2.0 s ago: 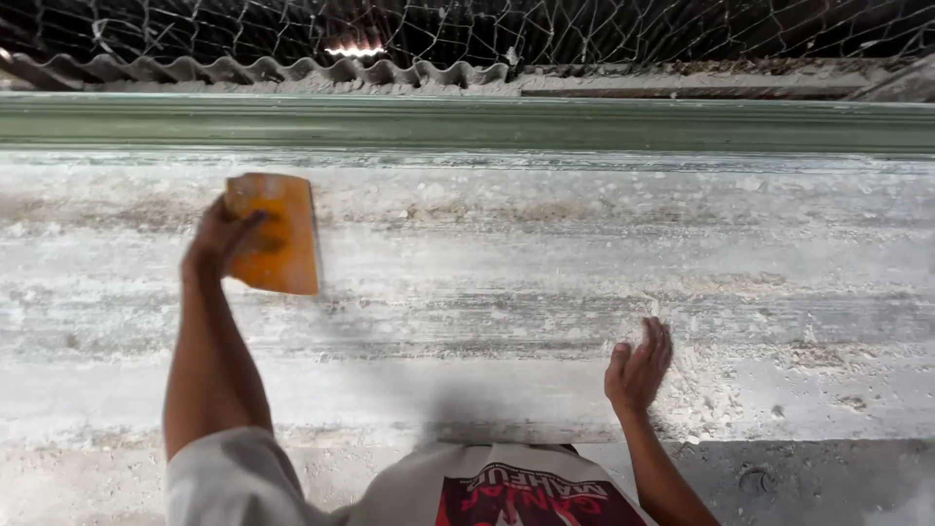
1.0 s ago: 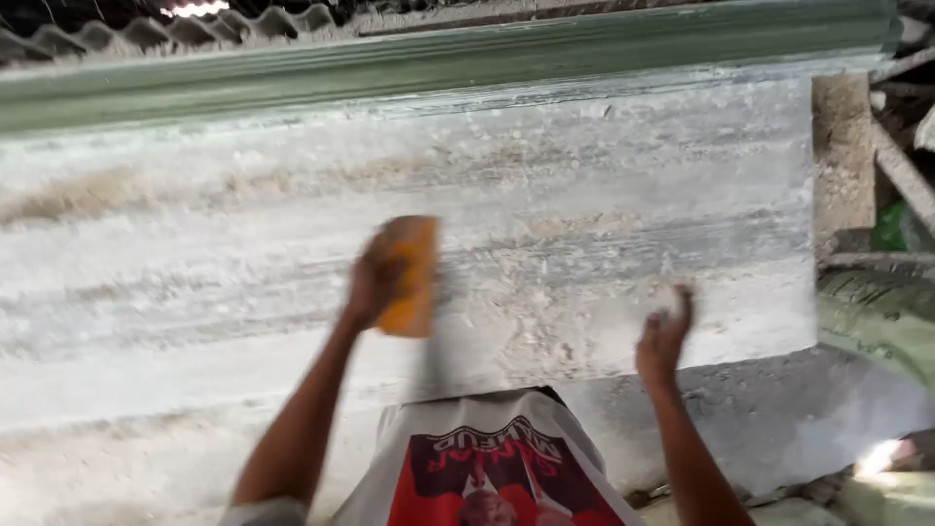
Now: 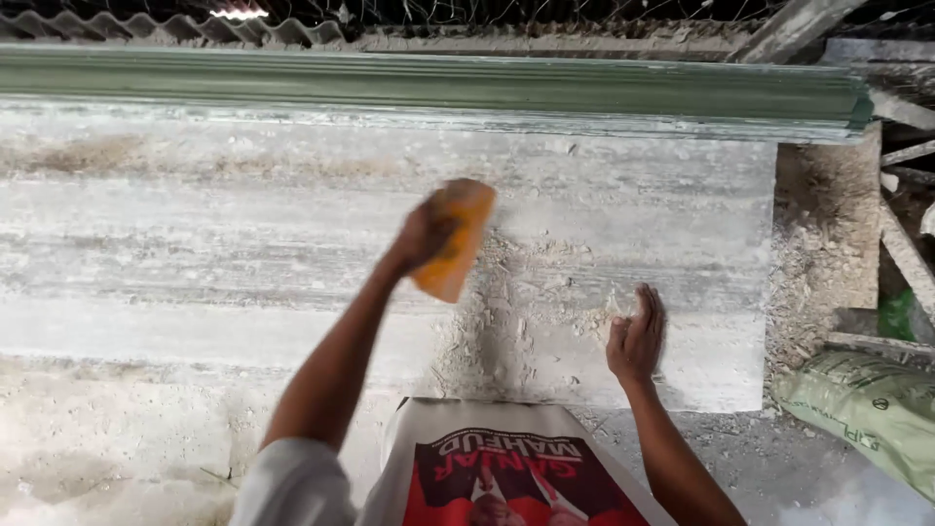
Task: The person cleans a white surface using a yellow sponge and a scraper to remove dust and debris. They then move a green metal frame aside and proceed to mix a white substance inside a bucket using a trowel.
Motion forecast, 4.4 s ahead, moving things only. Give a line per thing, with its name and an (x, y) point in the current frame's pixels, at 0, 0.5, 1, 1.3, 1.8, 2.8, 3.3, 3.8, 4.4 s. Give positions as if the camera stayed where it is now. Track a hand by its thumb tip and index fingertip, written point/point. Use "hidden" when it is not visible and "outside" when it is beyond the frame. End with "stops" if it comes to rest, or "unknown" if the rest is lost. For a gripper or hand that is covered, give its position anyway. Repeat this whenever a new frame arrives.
orange plastic scraper: (454, 240) (534, 239) (601, 249) (568, 233) (519, 162) (643, 247) (486, 182) (462, 212) (527, 218)
left hand: (448, 224)/(450, 199) (532, 226)/(528, 195) (570, 233)/(576, 210) (562, 218)/(566, 182) (521, 136)/(526, 99) (643, 233)/(650, 200) (486, 172)/(487, 150) (475, 198)/(480, 169) (524, 198)/(527, 181)
right hand: (619, 312)/(640, 286) (615, 310)/(639, 282) (622, 308)/(650, 281) (631, 308)/(661, 280) (629, 314)/(656, 288) (692, 326)/(723, 321) (660, 333)/(695, 324) (645, 338)/(680, 327) (694, 337)/(723, 331)

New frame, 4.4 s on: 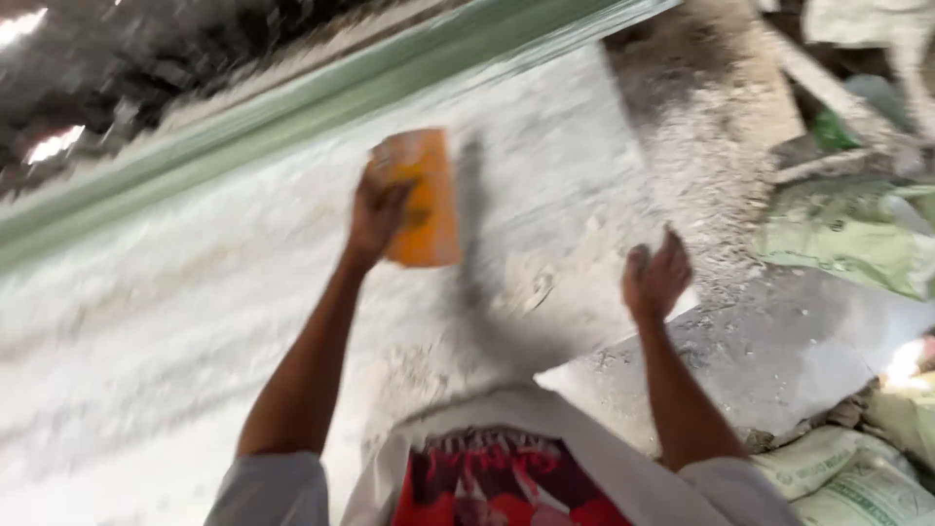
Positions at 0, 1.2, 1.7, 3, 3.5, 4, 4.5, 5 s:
orange plastic scraper: (418, 199) (310, 445) (480, 352) (484, 406) (390, 429) (428, 407) (531, 321) (515, 359)
left hand: (404, 182)/(403, 165) (313, 465)/(335, 450) (491, 380)/(502, 370) (488, 441)/(497, 425) (397, 452)/(415, 435) (422, 437)/(439, 424) (543, 347)/(545, 342) (523, 385)/(529, 374)
right hand: (639, 245)/(669, 226) (581, 420)/(572, 423) (545, 395)/(543, 384) (619, 366)/(613, 356) (628, 381)/(615, 372) (624, 370)/(613, 363) (627, 365)/(616, 356) (629, 387)/(615, 379)

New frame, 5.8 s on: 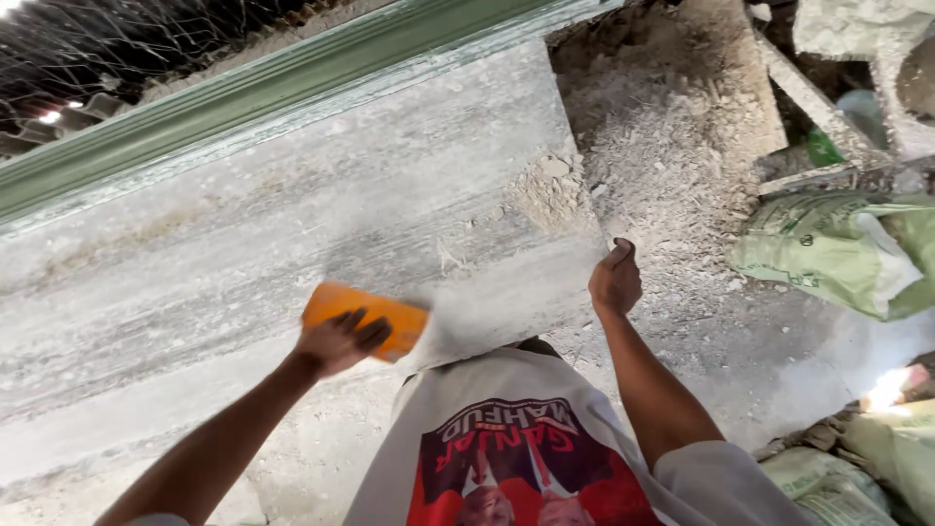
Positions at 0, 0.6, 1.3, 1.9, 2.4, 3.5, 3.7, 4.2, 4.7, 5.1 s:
orange plastic scraper: (365, 320) (385, 283) (376, 282) (408, 240) (404, 254) (434, 217) (358, 239) (448, 207) (545, 155) (541, 172)
left hand: (365, 343)/(385, 327) (398, 306)/(415, 297) (382, 296)/(399, 287) (407, 265)/(434, 257) (395, 286)/(421, 275) (421, 238)/(443, 225) (366, 267)/(391, 258) (444, 246)/(466, 237) (542, 203)/(553, 200) (558, 201)/(567, 185)
right hand: (619, 241)/(615, 240) (631, 228)/(623, 228) (641, 218)/(625, 215) (659, 213)/(643, 207) (663, 214)/(648, 208) (650, 198)/(645, 195) (651, 207)/(645, 208) (646, 199)/(638, 199) (645, 196)/(637, 188) (648, 190)/(644, 181)

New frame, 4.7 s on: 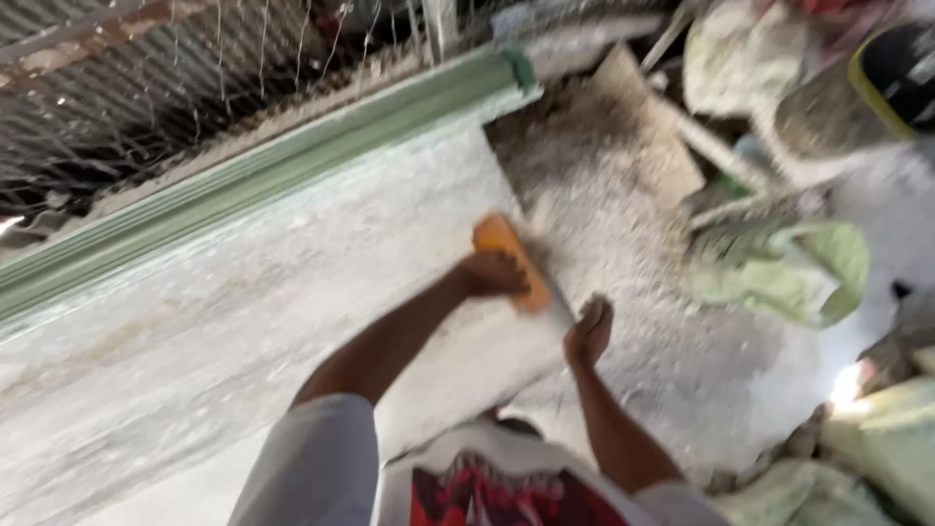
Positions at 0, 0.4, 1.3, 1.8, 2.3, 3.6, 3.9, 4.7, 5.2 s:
orange plastic scraper: (511, 263) (513, 277) (479, 238) (320, 369) outside outside outside outside outside
left hand: (507, 305)/(517, 303) (522, 306)/(531, 292) (474, 235)/(470, 213) (328, 345)/(305, 333) outside outside outside outside outside
right hand: (596, 308)/(589, 299) (599, 303)/(594, 293) (585, 317)/(579, 318) (614, 283)/(622, 286) (378, 383)/(379, 369) outside outside outside outside

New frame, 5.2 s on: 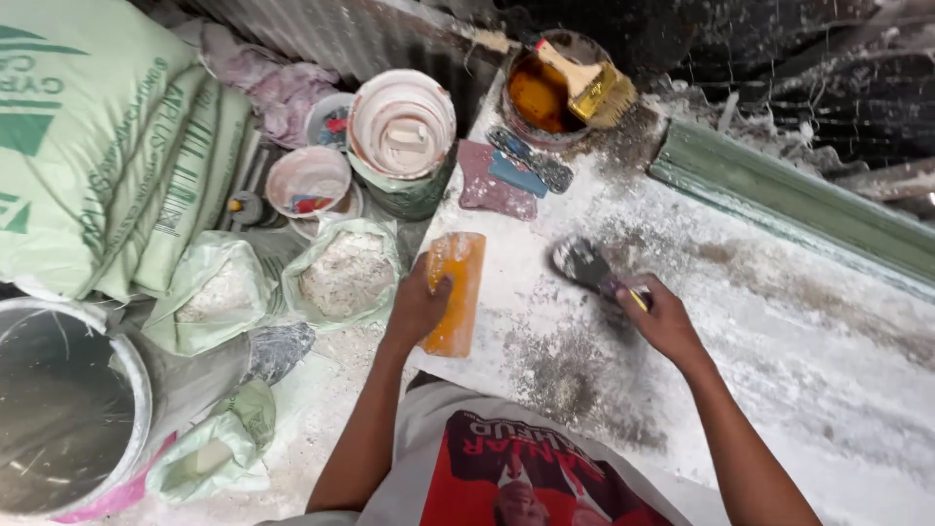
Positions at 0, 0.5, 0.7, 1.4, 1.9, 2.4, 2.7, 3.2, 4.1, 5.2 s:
orange plastic scraper: (453, 294) (414, 284) (451, 318) (647, 409) stops
putty knife with black and yellow handle: (605, 279) (560, 307) (605, 318) (602, 332) (593, 347) (582, 365) (476, 307) (459, 311) (554, 289) (524, 277)
left hand: (446, 278)/(437, 255) (413, 269)/(407, 248) (452, 298)/(442, 275) (593, 338)/(590, 309) (565, 338)/(557, 318) (549, 360)/(546, 337) (485, 325)/(481, 306) (470, 329)/(467, 311) (553, 299)/(543, 288) (512, 307)/(501, 288)
right hand: (621, 298)/(623, 286) (574, 321)/(588, 316) (612, 329)/(626, 329) (613, 342)/(619, 335) (586, 344)/(596, 340) (572, 367)/(578, 358) (502, 329)/(508, 318) (483, 327)/(490, 318) (571, 303)/(574, 294) (535, 291)/(549, 280)

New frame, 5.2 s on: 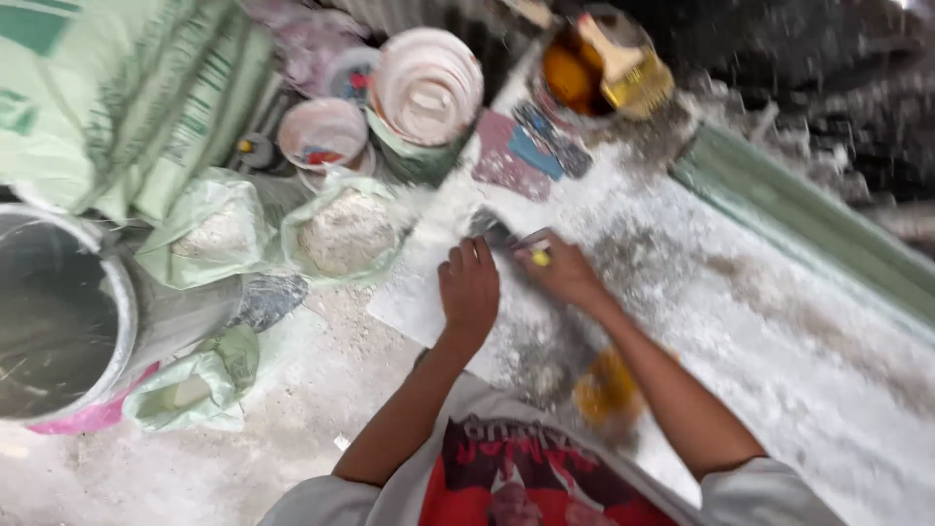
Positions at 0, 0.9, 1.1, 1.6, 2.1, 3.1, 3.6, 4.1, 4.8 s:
orange plastic scraper: (619, 389) (619, 389) (619, 389) (619, 389) (619, 389) (619, 389) (627, 375) (613, 321) (485, 246)
putty knife with black and yellow handle: (514, 244) (699, 341) (681, 336) (649, 345) (625, 358) (560, 322) (697, 365) (710, 346) (666, 306)
left hand: (497, 273)/(488, 252) (637, 382)/(635, 347) (638, 370)/(646, 336) (627, 343)/(627, 321) (587, 333)/(584, 311) (573, 350)/(566, 326) (654, 388)/(631, 350) (631, 324)/(613, 300) (485, 251)/(460, 234)
right hand: (523, 259)/(539, 248) (678, 367)/(696, 357) (688, 364)/(701, 335) (652, 361)/(649, 328) (621, 366)/(617, 334) (579, 355)/(574, 323) (687, 383)/(694, 373) (683, 363)/(683, 350) (640, 327)/(637, 316)

